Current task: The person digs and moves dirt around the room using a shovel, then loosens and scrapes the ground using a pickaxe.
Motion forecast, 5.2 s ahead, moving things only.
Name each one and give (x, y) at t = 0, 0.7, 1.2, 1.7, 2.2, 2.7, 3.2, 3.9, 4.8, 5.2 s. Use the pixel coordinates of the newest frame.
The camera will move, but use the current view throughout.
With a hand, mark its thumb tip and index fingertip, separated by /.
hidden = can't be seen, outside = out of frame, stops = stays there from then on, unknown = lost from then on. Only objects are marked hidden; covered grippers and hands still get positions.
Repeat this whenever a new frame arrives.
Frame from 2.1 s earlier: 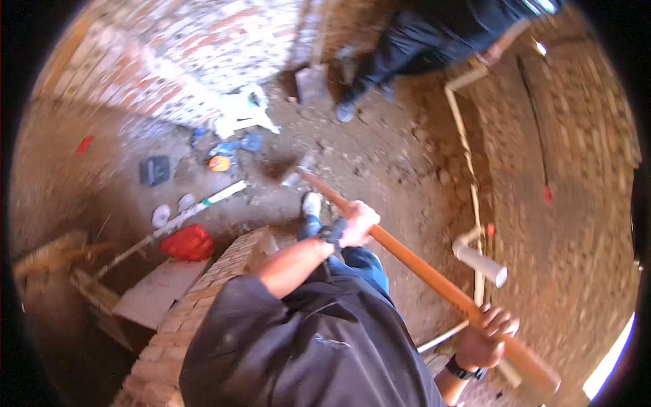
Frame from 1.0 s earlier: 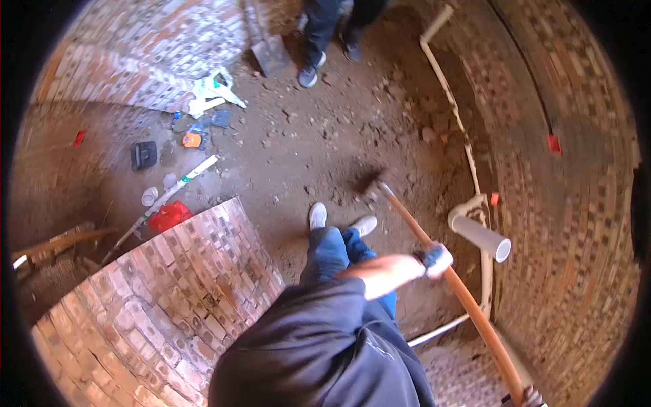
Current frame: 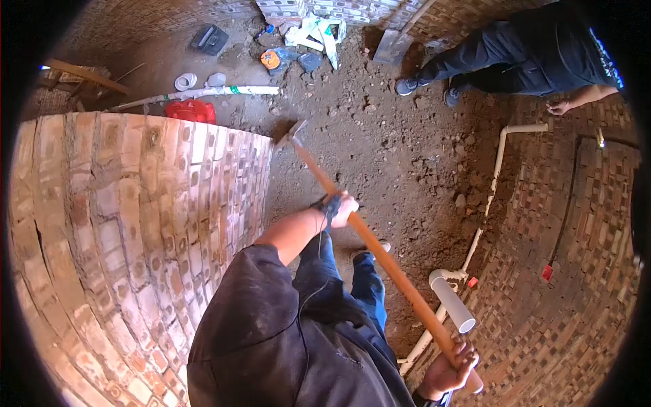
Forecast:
shovel with orange wooden handle: (364, 232) (404, 310) (364, 272) (372, 332) (423, 342) (380, 291) (423, 337) (446, 376) (459, 368) (468, 362)
left hand: (347, 214)/(349, 210) (396, 301)/(400, 297) (350, 245)/(351, 243) (355, 312)/(358, 308) (419, 334)/(423, 331) (358, 243)/(358, 242) (417, 319)/(418, 319) (430, 358)/(436, 356) (453, 355)/(455, 354) (451, 334)/(458, 332)
right hand: (474, 359)/(467, 357) (494, 398)/(488, 399) (446, 373)/(442, 371) (454, 393)/(451, 393) outside (443, 373)/(440, 370) (478, 401)/(475, 399) outside outside outside

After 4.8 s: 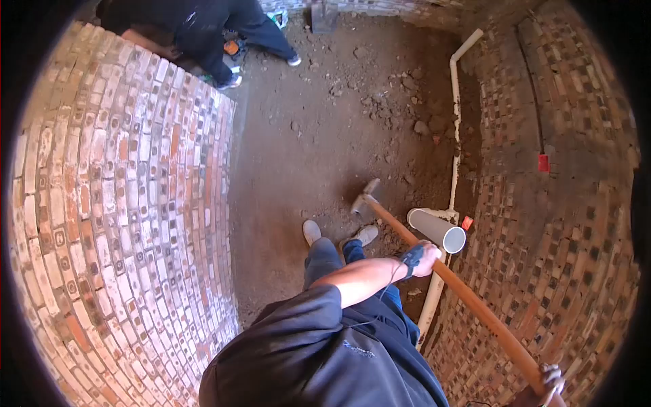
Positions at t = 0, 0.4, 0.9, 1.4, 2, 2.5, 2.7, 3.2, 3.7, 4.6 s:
shovel with orange wooden handle: (439, 268) (431, 217) (309, 87) (398, 97) (488, 163) (476, 114) (491, 148) (523, 181) (458, 80) (458, 73)
left hand: (431, 261)/(433, 258) (405, 206)/(413, 201) (289, 101)/(294, 95) (381, 118)/(388, 116) (471, 179)/(480, 178) (443, 120)/(447, 120) (465, 165)/(473, 167) (497, 194)/(504, 194) (431, 101)/(436, 98) (431, 103)/(441, 97)
right hand: (552, 380)/(549, 379) (551, 351)/(549, 346) (397, 74)/(398, 77) (540, 137)/(541, 140) (594, 316)/(588, 320) (570, 197)/(565, 203) (595, 272)/(591, 278) unknown

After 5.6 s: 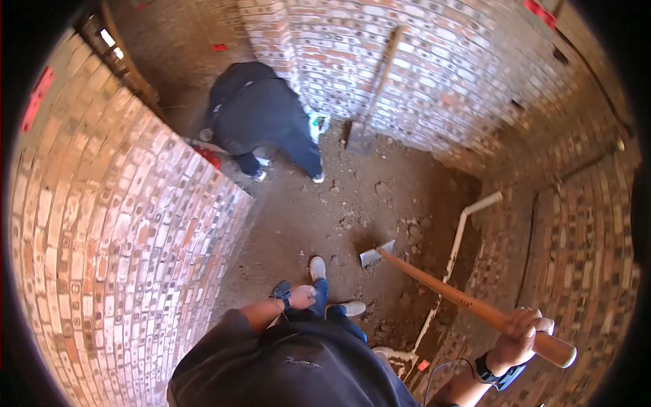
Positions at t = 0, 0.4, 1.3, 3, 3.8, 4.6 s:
shovel with orange wooden handle: (448, 291) (413, 271) (406, 242) (381, 277) (469, 252) (390, 138)
left hand: (313, 298)/(312, 294) (288, 269)/(287, 267) (294, 337)/(291, 333) (339, 393)/(339, 391) (297, 310)/(295, 305) (261, 198)/(260, 198)
right hand: (530, 327)/(531, 326) (528, 276)/(527, 282) (464, 189)/(469, 191) (419, 179)/(414, 175) (540, 240)/(538, 237) (423, 108)/(425, 117)

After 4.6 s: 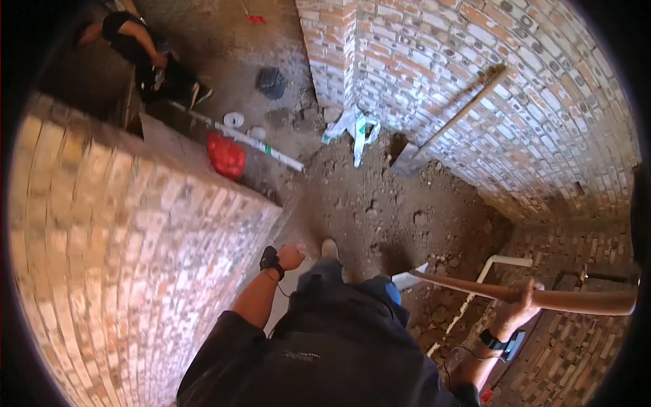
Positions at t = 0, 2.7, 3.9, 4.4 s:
shovel with orange wooden handle: (483, 290) (448, 172) (477, 251) (487, 235)
left hand: (302, 252)/(300, 248) (296, 128)/(295, 129) (469, 100)/(463, 87) (476, 112)/(471, 110)
right hand: (530, 280)/(526, 284) (524, 180)/(520, 183) (511, 291)/(507, 296) (520, 276)/(516, 277)

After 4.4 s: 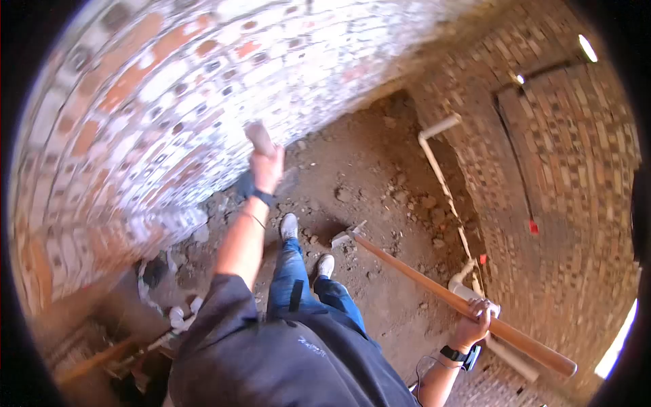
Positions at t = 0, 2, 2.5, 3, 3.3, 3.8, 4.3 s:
shovel with orange wooden handle: (432, 287) (360, 351) (399, 398) (414, 388) outside (395, 382) (385, 375)
worn shovel with dark blade: (270, 161) (132, 265) stops
left hand: (279, 142)/(272, 144) (201, 299)/(201, 296) (351, 356)/(350, 355) (372, 367)/(369, 372) (387, 374)/(386, 371) (399, 370)/(398, 373) (396, 378)/(393, 379)
right hand: (488, 306)/(484, 308) (404, 369)/(407, 363) outside/(459, 406) outside/(459, 402) outside outside outside

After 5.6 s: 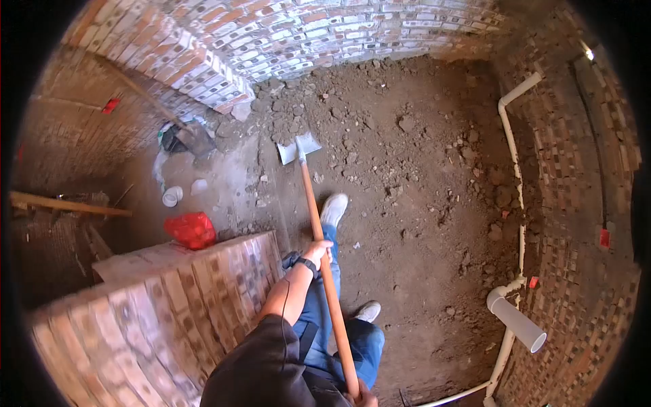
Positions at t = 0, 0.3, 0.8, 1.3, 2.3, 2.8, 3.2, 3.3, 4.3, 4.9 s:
shovel with orange wooden handle: (321, 249) (304, 198) (323, 201) (318, 199) (404, 314) (401, 402) outside outside outside outside
left hand: (332, 241)/(331, 244) (316, 199)/(312, 201) (329, 196)/(327, 199) (328, 200)/(326, 201) (396, 331)/(393, 331) (385, 406)/outside outside outside outside outside
right hand: (344, 390)/(354, 376) (328, 349)/(343, 337) (354, 338)/(359, 327) (350, 332)/(354, 324) outside outside outside outside outside outside

